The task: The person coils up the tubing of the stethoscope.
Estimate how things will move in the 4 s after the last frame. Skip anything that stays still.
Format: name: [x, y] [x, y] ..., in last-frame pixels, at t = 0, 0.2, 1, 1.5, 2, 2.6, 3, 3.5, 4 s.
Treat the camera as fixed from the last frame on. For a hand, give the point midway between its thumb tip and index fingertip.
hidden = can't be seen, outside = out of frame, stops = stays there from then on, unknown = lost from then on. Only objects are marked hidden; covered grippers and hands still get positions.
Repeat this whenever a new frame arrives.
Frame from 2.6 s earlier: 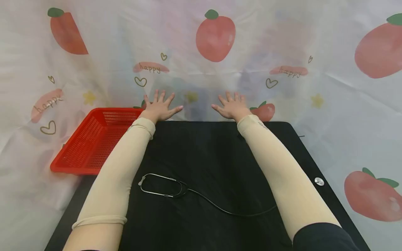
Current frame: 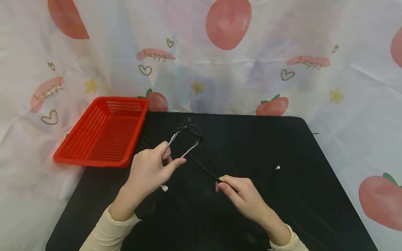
black and silver stethoscope: [190, 136] [194, 142] [220, 171] [190, 139] [235, 183] [205, 168] [219, 173] [201, 161] [198, 159]
left hand: [186, 165] [184, 166] [200, 193] [185, 164] [211, 197] [196, 178] [210, 191] [196, 178] [195, 179]
right hand: [224, 187] [237, 186] [220, 158] [224, 187] [226, 159] [229, 178] [221, 152] [234, 184] [229, 172]

